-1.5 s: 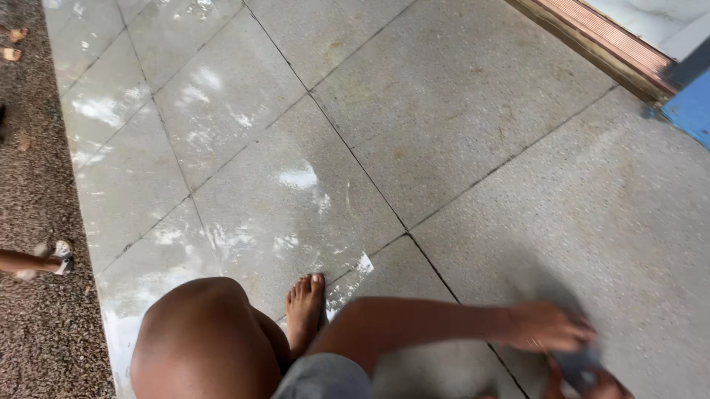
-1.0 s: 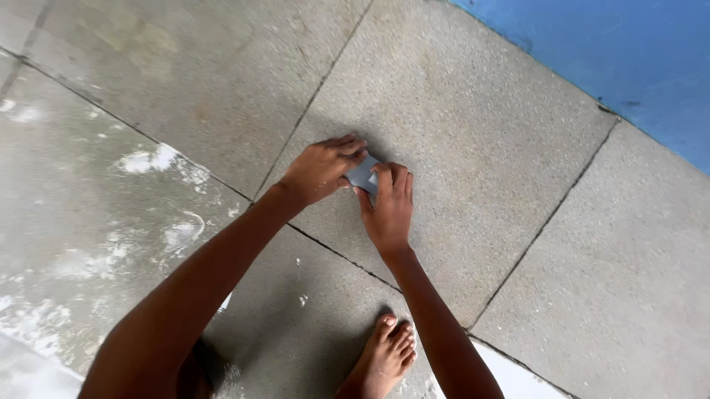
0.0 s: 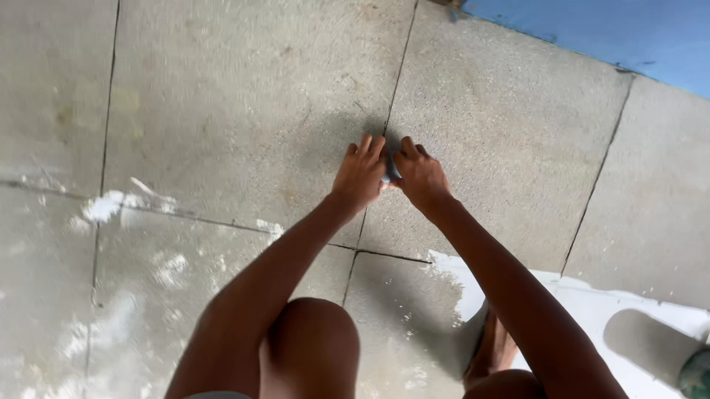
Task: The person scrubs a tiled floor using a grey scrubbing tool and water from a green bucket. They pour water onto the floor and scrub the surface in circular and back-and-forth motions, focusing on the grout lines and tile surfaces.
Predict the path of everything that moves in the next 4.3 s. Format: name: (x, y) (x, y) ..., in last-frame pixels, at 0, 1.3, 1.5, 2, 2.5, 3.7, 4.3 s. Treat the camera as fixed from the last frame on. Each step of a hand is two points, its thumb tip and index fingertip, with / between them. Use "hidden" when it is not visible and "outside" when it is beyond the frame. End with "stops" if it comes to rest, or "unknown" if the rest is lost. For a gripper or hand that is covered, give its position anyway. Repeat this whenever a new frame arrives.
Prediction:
grey scrub brush: (390, 166) (384, 171) (388, 159) (328, 140) (489, 170) (485, 129) (255, 59)
left hand: (381, 190)/(381, 169) (378, 191)/(385, 157) (381, 183)/(389, 148) (327, 151)/(333, 120) (478, 161)/(481, 150) (474, 124)/(475, 116) (259, 86)/(255, 54)
right hand: (395, 192)/(401, 174) (390, 194)/(389, 165) (389, 188)/(391, 155) (338, 154)/(339, 117) (471, 182)/(482, 157) (478, 138)/(484, 125) (256, 87)/(262, 41)

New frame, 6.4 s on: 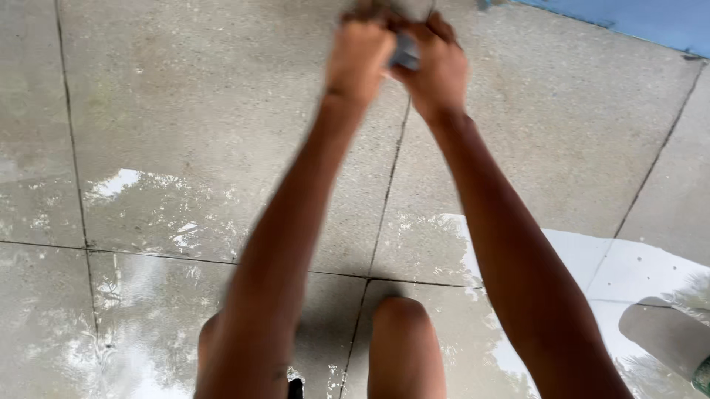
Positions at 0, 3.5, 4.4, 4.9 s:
grey scrub brush: (403, 49) outside (246, 23) (168, 60)
left hand: (381, 57)/(386, 45) (280, 3)/(274, 5) (268, 51)/(258, 42) (170, 83)/(150, 68)
right hand: (386, 79)/(394, 30) outside (250, 51)/outside (186, 87)/(182, 50)

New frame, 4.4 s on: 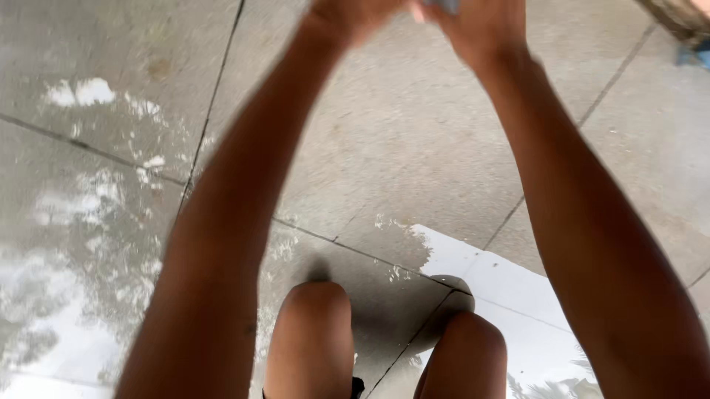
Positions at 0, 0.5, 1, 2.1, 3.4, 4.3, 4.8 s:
grey scrub brush: (442, 2) (347, 10) (422, 235) (166, 168) (412, 228) (156, 176) (551, 116)
left hand: (448, 39)/(440, 26) (337, 35)/(331, 13) (417, 255)/(431, 224) (185, 203)/(174, 151) (405, 231)/(418, 226) (183, 189)/(145, 161) (541, 117)/(550, 100)
right hand: (430, 32)/outside (345, 44)/(364, 5) (424, 260)/(432, 228) (185, 192)/(178, 140) (404, 245)/(423, 229) (179, 182)/(142, 156) (534, 136)/(560, 110)

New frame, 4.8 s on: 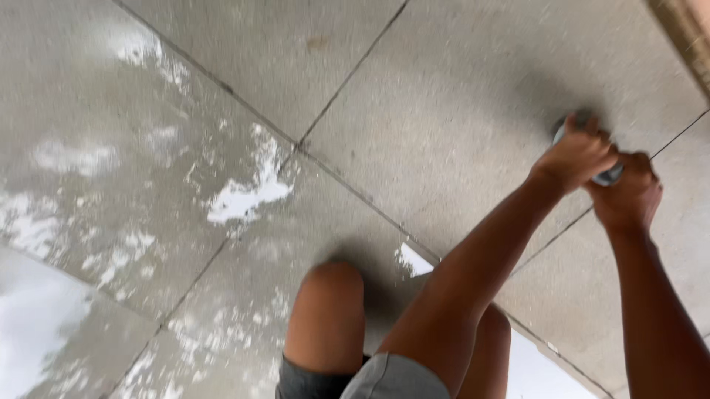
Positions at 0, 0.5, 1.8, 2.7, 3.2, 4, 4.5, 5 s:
grey scrub brush: (599, 162) (230, 38) (627, 143) outside (658, 118) outside outside (636, 298)
left hand: (593, 160)/(604, 147) (267, 60)/(252, 17) (612, 142)/(639, 126) outside (652, 113)/(684, 93) outside (457, 5)/outside (639, 316)/(646, 296)
right hand: (577, 177)/(605, 160) (255, 53)/(249, 5) (606, 157)/(644, 136) outside (628, 144)/(666, 107) outside (460, 40)/outside (615, 307)/(635, 309)

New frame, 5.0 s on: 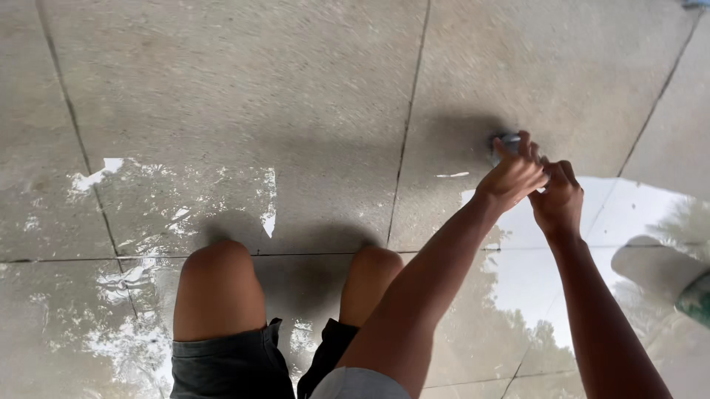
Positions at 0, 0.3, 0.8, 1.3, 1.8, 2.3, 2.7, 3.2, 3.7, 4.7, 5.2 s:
grey scrub brush: (530, 167) (469, 134) (91, 90) (319, 103) (517, 167) (332, 137) outside (74, 117) (491, 172) hidden hidden
left hand: (538, 185)/(531, 164) (462, 146)/(461, 126) (132, 119)/(88, 67) (323, 130)/(310, 82) (506, 157)/(523, 134) (316, 130)/(319, 116) outside (95, 125)/(77, 116) (481, 165)/(486, 167) unknown
right hand: (523, 184)/(538, 176) (455, 158)/(473, 137) (146, 93)/(115, 69) (319, 125)/(319, 89) (503, 178)/(522, 159) (332, 162)/(336, 123) outside (106, 135)/(69, 107) (479, 194)/(499, 167) unknown

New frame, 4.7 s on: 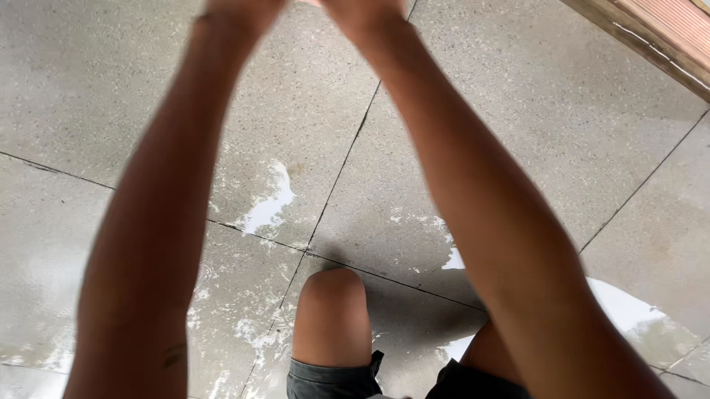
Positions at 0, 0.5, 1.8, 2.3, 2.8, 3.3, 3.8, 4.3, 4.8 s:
grey scrub brush: hidden hidden (298, 157) (422, 140) (537, 174) (337, 82) (331, 78) (572, 192) (582, 197)

